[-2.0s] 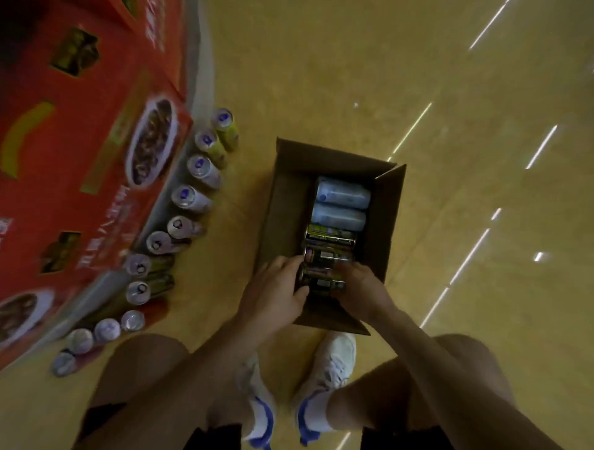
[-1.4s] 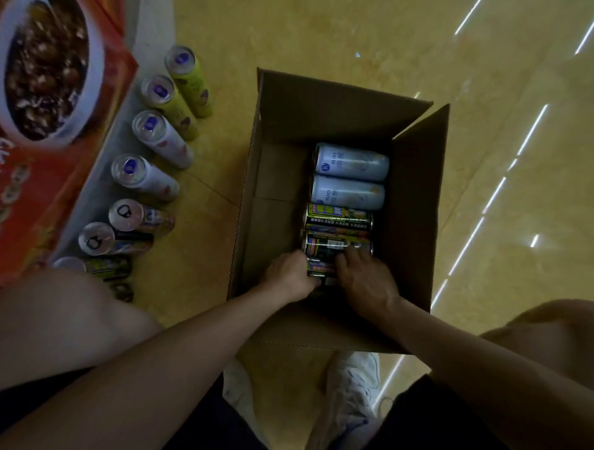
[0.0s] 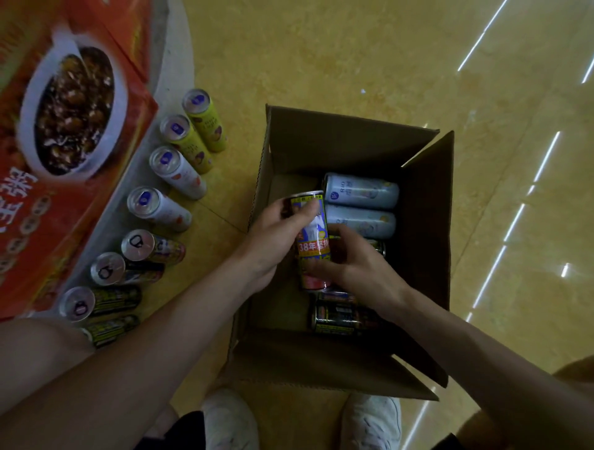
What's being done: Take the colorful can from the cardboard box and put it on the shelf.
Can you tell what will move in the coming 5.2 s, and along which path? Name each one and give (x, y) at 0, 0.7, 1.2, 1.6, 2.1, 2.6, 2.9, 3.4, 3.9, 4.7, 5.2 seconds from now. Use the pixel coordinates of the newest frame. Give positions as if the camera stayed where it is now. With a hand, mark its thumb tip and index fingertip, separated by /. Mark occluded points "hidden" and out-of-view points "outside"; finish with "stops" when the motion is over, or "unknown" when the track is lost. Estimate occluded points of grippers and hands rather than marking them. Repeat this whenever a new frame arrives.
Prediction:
colorful coconut drink can: (312, 240) (313, 238) (341, 228) hidden hidden hidden hidden hidden hidden hidden hidden
left hand: (320, 201)/(315, 203) (312, 194)/(319, 198) (365, 212)/(326, 172) unknown
right hand: (304, 265)/(314, 233) (303, 263)/(305, 241) (344, 301)/(321, 233) unknown

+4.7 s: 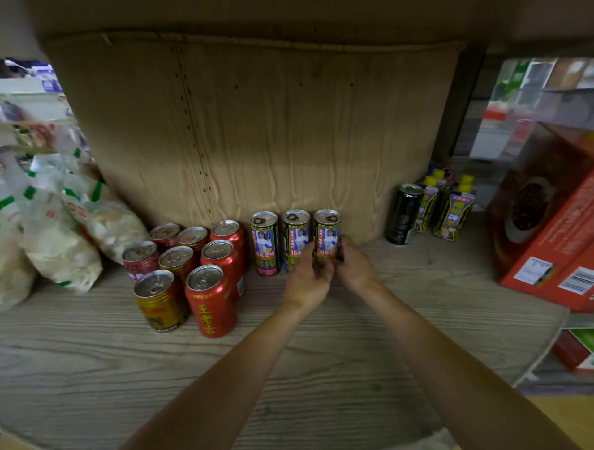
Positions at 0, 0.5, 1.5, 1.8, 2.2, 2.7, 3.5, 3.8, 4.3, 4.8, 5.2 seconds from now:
left hand: (330, 266)/(318, 243) (333, 264)/(315, 243) (327, 289)/(319, 266) (334, 325)/(329, 294) (363, 448)/(363, 383) outside outside outside outside outside outside
right hand: (323, 262)/(330, 243) (322, 257)/(330, 245) (334, 292)/(329, 270) (342, 332)/(338, 302) outside/(359, 402) outside outside outside outside outside outside

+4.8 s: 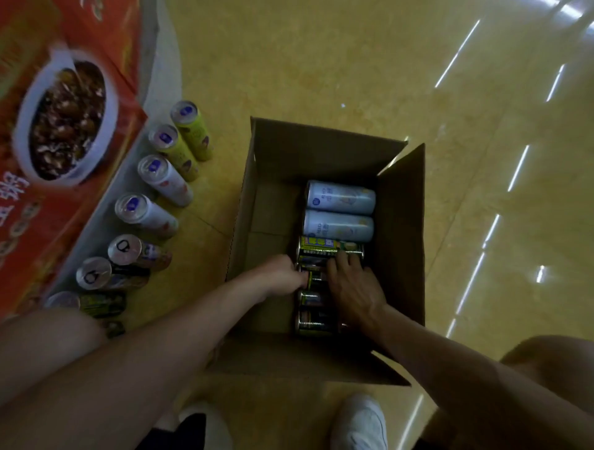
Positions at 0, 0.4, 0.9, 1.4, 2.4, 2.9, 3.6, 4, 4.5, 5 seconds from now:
colorful coconut drink can: (327, 277) (315, 275) (302, 229) (299, 207) (293, 212) (267, 217) hidden hidden hidden hidden
left hand: (308, 272)/(296, 269) (307, 254)/(304, 250) (305, 211)/(294, 204) (310, 185)/(306, 183) (315, 193)/(301, 177) (295, 210)/(285, 207) unknown
right hand: (334, 287)/(333, 263) (315, 293)/(332, 258) (306, 252)/(326, 225) (302, 221)/(302, 220) (282, 242)/(297, 225) (267, 272)/(275, 258) unknown

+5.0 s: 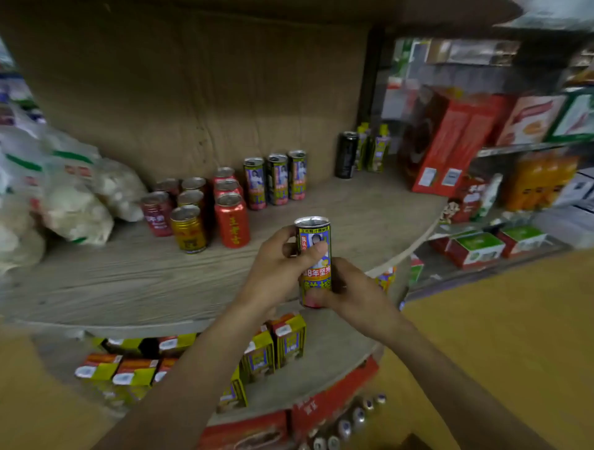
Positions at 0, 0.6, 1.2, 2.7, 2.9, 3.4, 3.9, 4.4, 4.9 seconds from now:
colorful coconut drink can: (315, 262) (290, 213) (271, 197) (264, 191) (263, 193) (263, 193) (263, 193) hidden hidden
left hand: (323, 245)/(317, 231) (296, 213)/(288, 193) (282, 197)/(261, 190) (275, 202)/(248, 199) (289, 203)/(263, 198) (339, 275)/(319, 252) (432, 407)/(415, 368) outside outside
right hand: (308, 296)/(314, 274) (285, 240)/(291, 221) (271, 215)/(273, 204) (263, 212)/(268, 201) (278, 226)/(280, 212) (342, 282)/(343, 261) (445, 427)/(453, 396) outside outside

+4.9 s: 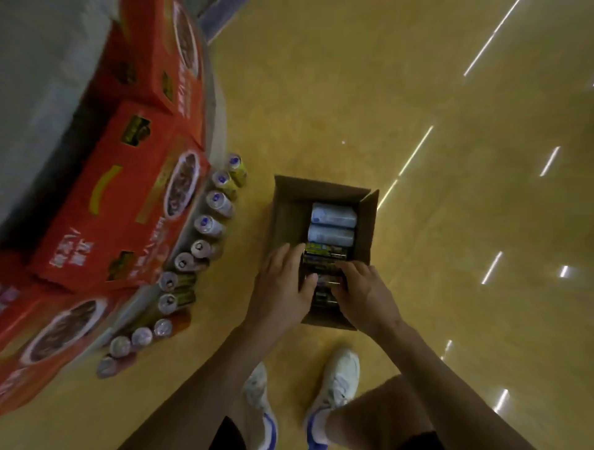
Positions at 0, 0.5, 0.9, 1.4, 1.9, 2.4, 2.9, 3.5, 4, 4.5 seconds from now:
colorful coconut drink can: (326, 251) (326, 251) (325, 253) (317, 257) (308, 244) (301, 237) (308, 240) (304, 263) (307, 333) hidden
left hand: (314, 271)/(301, 238) (311, 256)/(301, 232) (318, 257)/(311, 234) (303, 264)/(293, 241) (312, 248)/(305, 234) (314, 239)/(298, 223) (314, 243)/(308, 226) (312, 267)/(305, 251) (330, 354)/(306, 303) unknown
right hand: (334, 284)/(336, 260) (321, 276)/(322, 252) (333, 268)/(335, 244) (322, 266)/(333, 248) (313, 258)/(310, 256) (296, 257)/(298, 249) (305, 259)/(307, 249) (301, 288)/(300, 271) (312, 396)/(308, 352) unknown

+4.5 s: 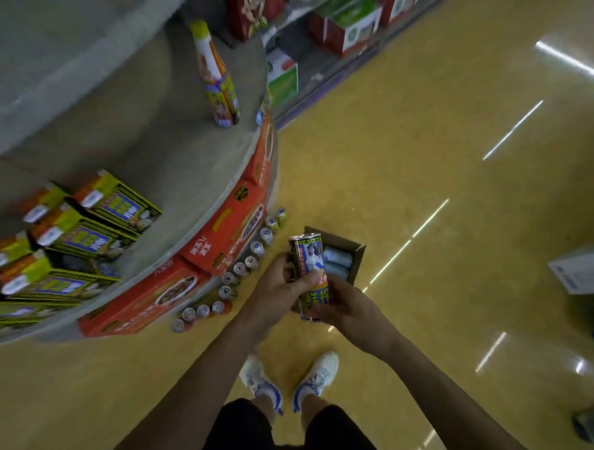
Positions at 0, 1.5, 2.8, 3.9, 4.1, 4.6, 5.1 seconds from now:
colorful coconut drink can: (311, 276) outside outside outside stops
left hand: (321, 273)/(313, 260) outside outside outside outside outside (240, 204)/(243, 190)
right hand: (309, 310)/(309, 289) outside outside outside outside (28, 121)/(40, 89) (259, 229)/(267, 197)

